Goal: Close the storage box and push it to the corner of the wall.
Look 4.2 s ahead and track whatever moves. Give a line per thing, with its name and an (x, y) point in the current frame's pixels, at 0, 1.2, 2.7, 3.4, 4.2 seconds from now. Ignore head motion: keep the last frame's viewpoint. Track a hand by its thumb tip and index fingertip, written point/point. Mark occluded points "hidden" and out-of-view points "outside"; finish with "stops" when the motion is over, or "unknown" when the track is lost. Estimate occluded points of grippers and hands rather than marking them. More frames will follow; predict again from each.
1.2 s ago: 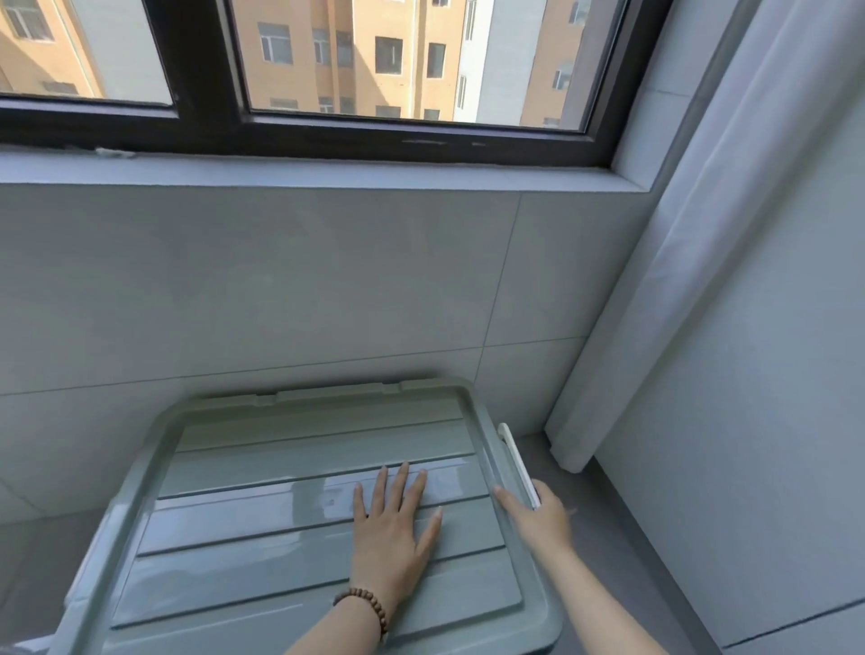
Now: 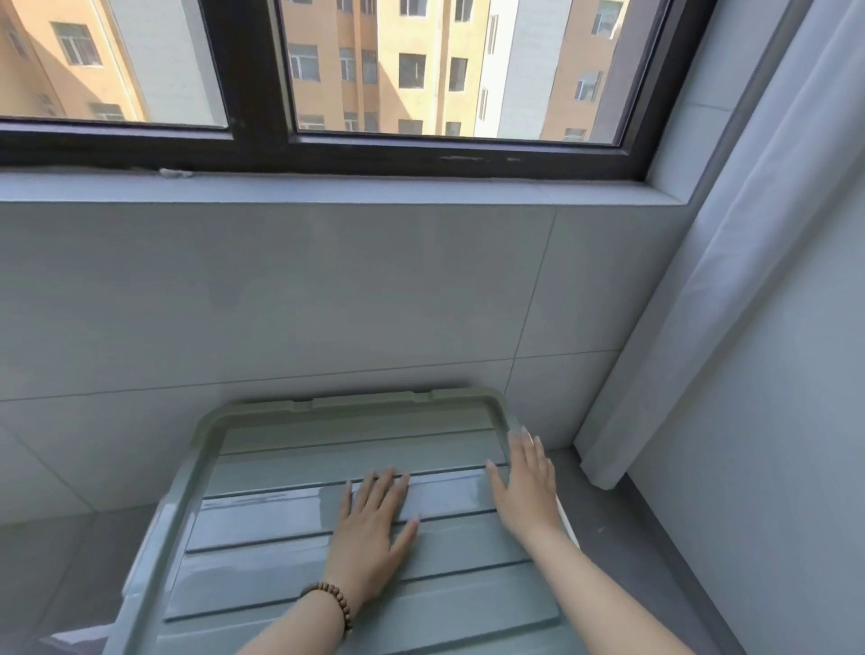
green lidded storage box with white latches: (349, 533) (342, 514) (363, 535) (442, 493) (547, 493)
left hand: (417, 522)/(407, 469) (166, 561)/(156, 545) (221, 499)/(149, 527) (288, 436)/(240, 478) (418, 439)/(369, 480)
right hand: (493, 457)/(515, 425) (160, 518)/(159, 492) (491, 474)/(556, 456) (561, 444)/(596, 448) (658, 447)/(669, 445)

